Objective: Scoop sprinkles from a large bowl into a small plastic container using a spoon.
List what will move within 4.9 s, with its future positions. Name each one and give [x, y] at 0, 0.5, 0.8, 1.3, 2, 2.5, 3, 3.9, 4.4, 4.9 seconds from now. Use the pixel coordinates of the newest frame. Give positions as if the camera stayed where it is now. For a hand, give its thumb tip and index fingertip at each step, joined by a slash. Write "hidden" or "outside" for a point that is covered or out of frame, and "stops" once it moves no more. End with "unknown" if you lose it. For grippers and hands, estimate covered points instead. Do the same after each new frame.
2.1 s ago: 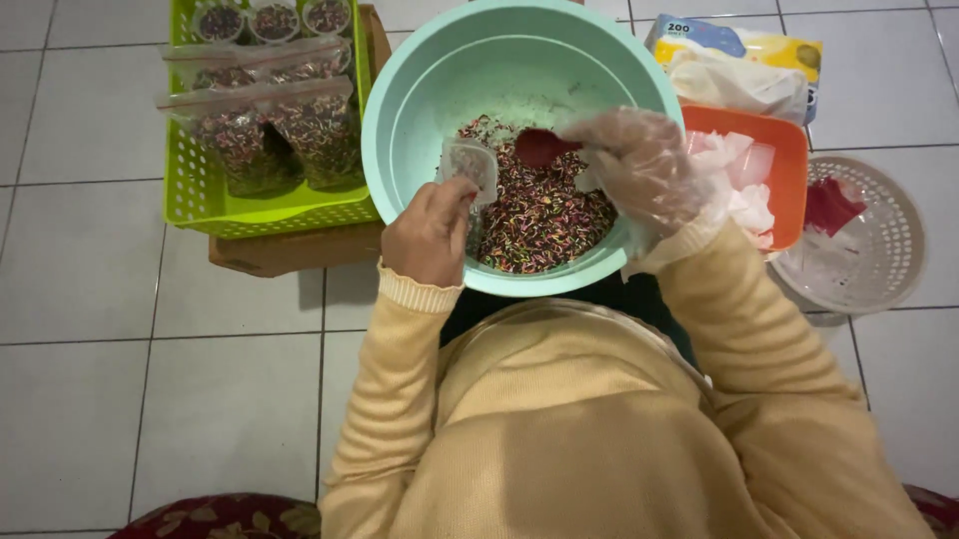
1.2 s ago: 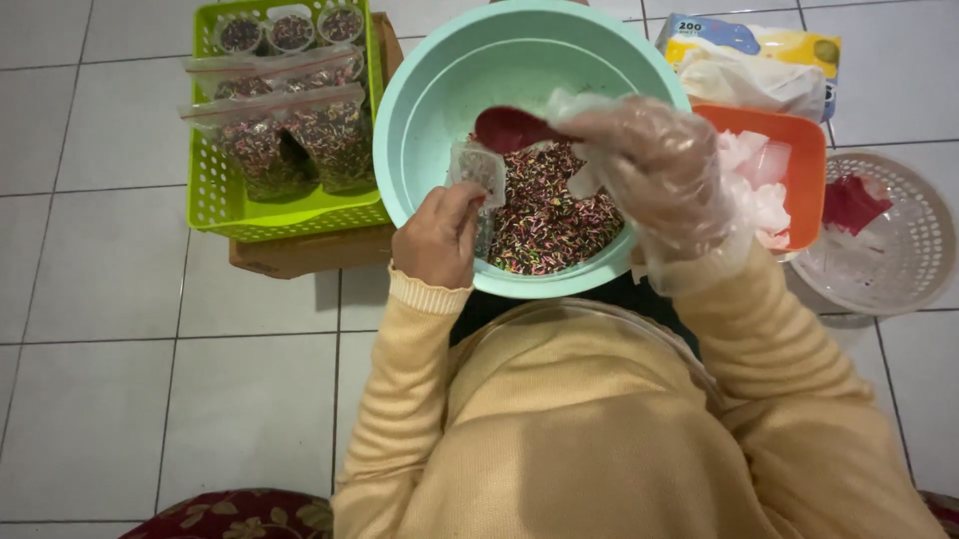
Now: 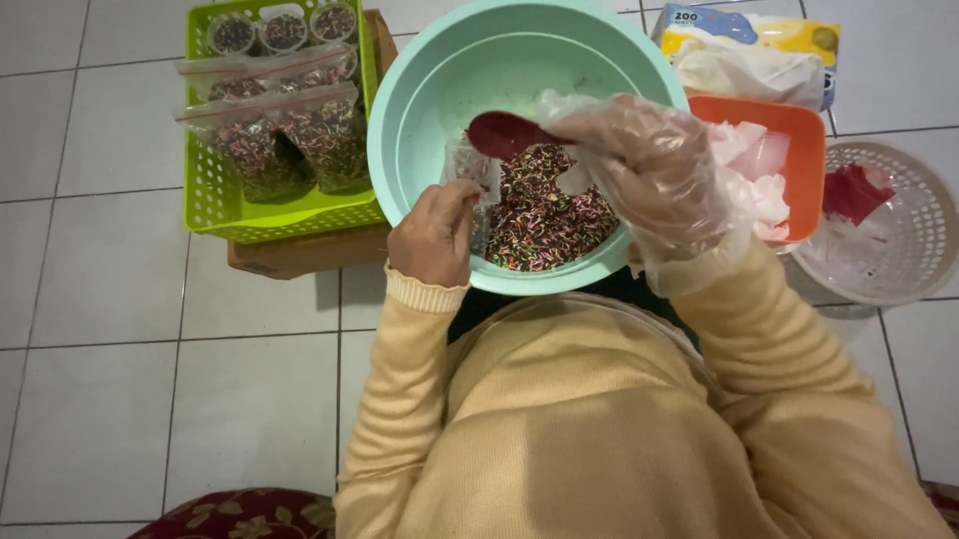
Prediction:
dark red plastic spoon: [518, 135] [553, 157] [565, 132] [547, 96] [522, 95] [478, 109] [479, 154] [478, 156] [493, 131] [511, 136]
small clear plastic zip pouch: [472, 183] [473, 181] [475, 183] [471, 176] [457, 170] [403, 116] [409, 120] [414, 117] [414, 115] [422, 121]
left hand: [465, 199]/[476, 192] [463, 201]/[476, 192] [465, 204]/[476, 192] [464, 197]/[475, 189] [441, 200]/[450, 182] [385, 147]/[389, 139] [392, 148]/[399, 137] [396, 145]/[401, 131] [395, 141]/[400, 130] [409, 147]/[416, 131]
right hand: [588, 143]/[571, 124] [599, 135]/[571, 142] [621, 115]/[604, 112] [583, 66]/[561, 75] [544, 85]/[530, 84] [501, 104]/[490, 110] [601, 109]/[497, 111] [600, 101]/[498, 117] [535, 153]/[512, 160] [554, 130]/[488, 130]

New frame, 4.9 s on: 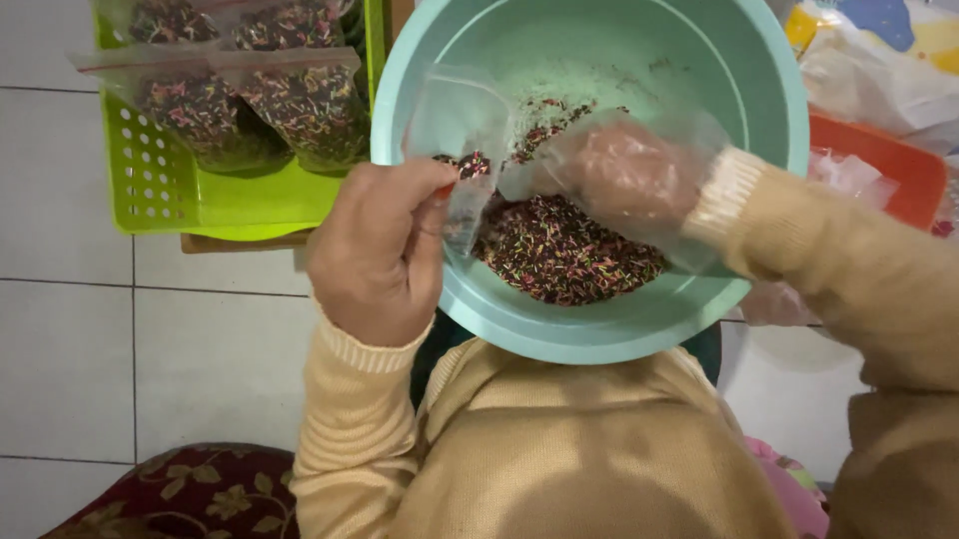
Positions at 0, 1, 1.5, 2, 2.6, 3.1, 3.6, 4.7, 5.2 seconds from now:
dark red plastic spoon: [559, 132] [641, 200] [656, 176] [642, 179] [636, 181] [591, 178] [626, 188] [591, 192] [626, 177]
small clear plastic zip pouch: [457, 154] [515, 199] stops
left hand: [433, 191]/[447, 172] [473, 234]/[499, 218] [489, 234]/[508, 226] [485, 234]/[506, 223] [488, 236]/[508, 231] [486, 237]/[508, 228] [488, 238]/[508, 232] stops
right hand: [642, 180]/[542, 153] [722, 185]/[700, 216] [739, 160]/[708, 166] [770, 195]/[710, 177] [721, 165]/[671, 172] [688, 177]/[658, 174] [688, 169]/[656, 180] [701, 182]/[697, 229] [709, 174]/[674, 165]

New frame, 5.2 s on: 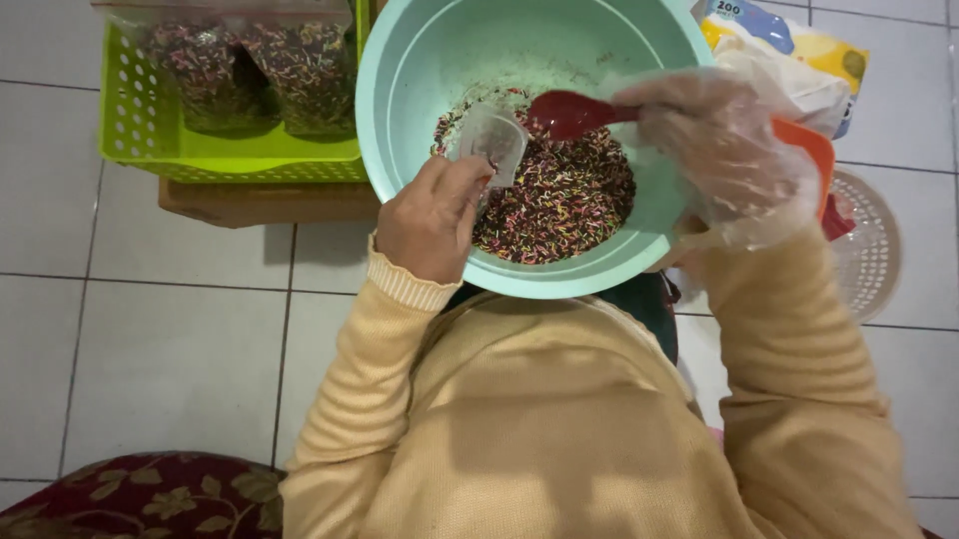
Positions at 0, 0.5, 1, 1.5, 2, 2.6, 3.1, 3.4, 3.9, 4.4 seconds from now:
dark red plastic spoon: [580, 114] [599, 98] [591, 143] [613, 104] [575, 125] [597, 137] [548, 103] [573, 136] [585, 139] [562, 100]
left hand: [468, 190]/[483, 170] [468, 179]/[481, 167] [465, 175]/[476, 167] [467, 172]/[482, 164] [468, 169]/[479, 161] [470, 169]/[482, 164] [467, 170]/[481, 164] [465, 173]/[479, 164] [471, 177]/[485, 169] [470, 190]/[489, 171]
right hand: [644, 108]/[617, 100] [662, 113]/[637, 102] [659, 156]/[624, 138] [716, 141]/[649, 119] [672, 136]/[639, 122] [668, 145]/[619, 127] [633, 142]/[615, 117] [634, 149]/[627, 157] [639, 130]/[613, 130] [644, 107]/[613, 103]

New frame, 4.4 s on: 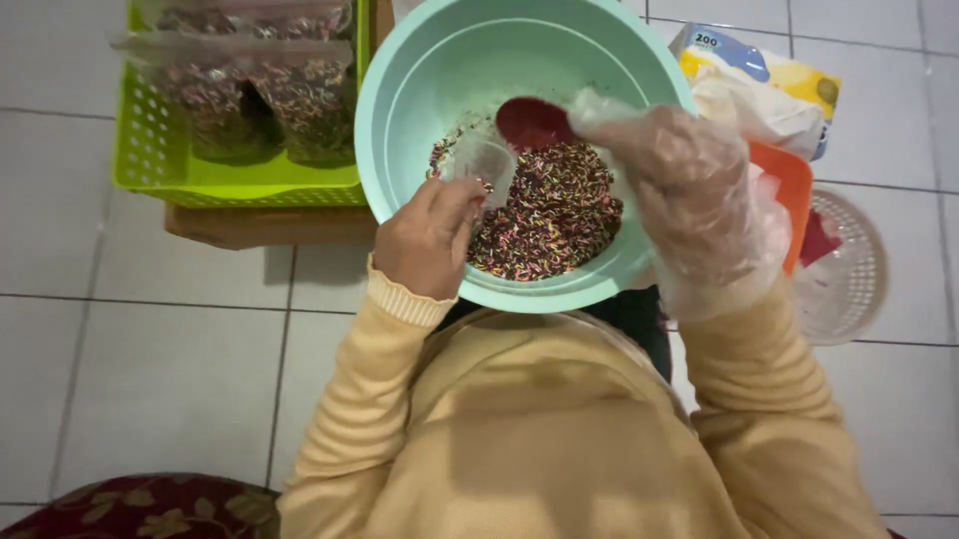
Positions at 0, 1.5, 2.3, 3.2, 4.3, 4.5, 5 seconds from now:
dark red plastic spoon: [542, 124] [549, 117] [569, 152] [540, 158] [559, 128] [552, 142] [565, 153]
right hand: [618, 130]/[589, 127] [629, 124]/[599, 127] [637, 151]/[616, 140] [587, 150]/[572, 149] [611, 117]/[591, 126] [605, 134]/[581, 131] [647, 151]/[600, 131]

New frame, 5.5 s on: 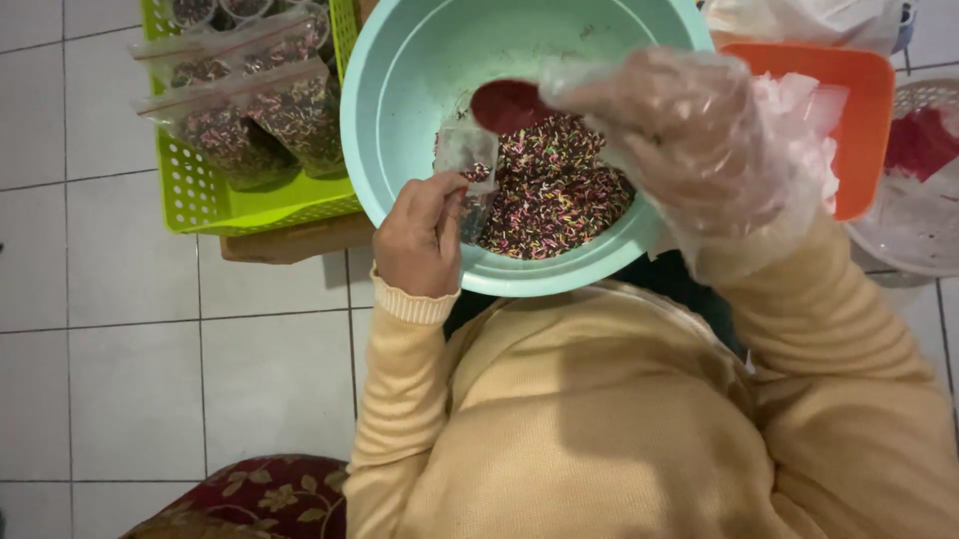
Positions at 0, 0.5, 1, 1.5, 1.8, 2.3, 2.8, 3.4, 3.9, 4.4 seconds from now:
dark red plastic spoon: [521, 105] [554, 141] [566, 117] [529, 78] [525, 109] [555, 129] [527, 94] [543, 151] [532, 110] [537, 133]
right hand: [600, 104]/[564, 95] [596, 134]/[575, 122] [663, 101]/[604, 92] [611, 97]/[574, 56] [694, 153]/[575, 101] [648, 116]/[584, 106] [612, 95]/[570, 87] [597, 132]/[558, 134] [640, 141]/[594, 107] [593, 124]/[570, 130]

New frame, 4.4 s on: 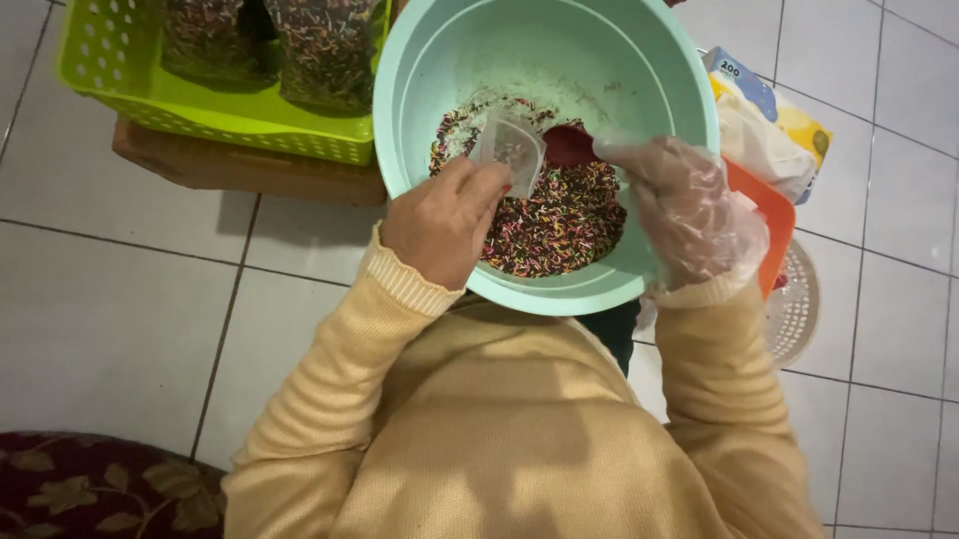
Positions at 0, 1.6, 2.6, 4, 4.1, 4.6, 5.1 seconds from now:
dark red plastic spoon: [574, 147] [595, 168] [622, 123] [722, 156] [615, 118] [602, 176] [638, 133]
small clear plastic zip pouch: [509, 156] [512, 151] [509, 132] [496, 153] stops
left hand: [493, 187]/[502, 181] [480, 184]/[503, 169] [470, 157]/[500, 147] [481, 142]/[490, 135] stops
right hand: [630, 160]/[604, 157] [765, 208]/[668, 161] [684, 138]/[653, 129] [711, 321]/[754, 180] [652, 170]/[654, 155] [632, 175]/[617, 181] [704, 170]/[701, 220]

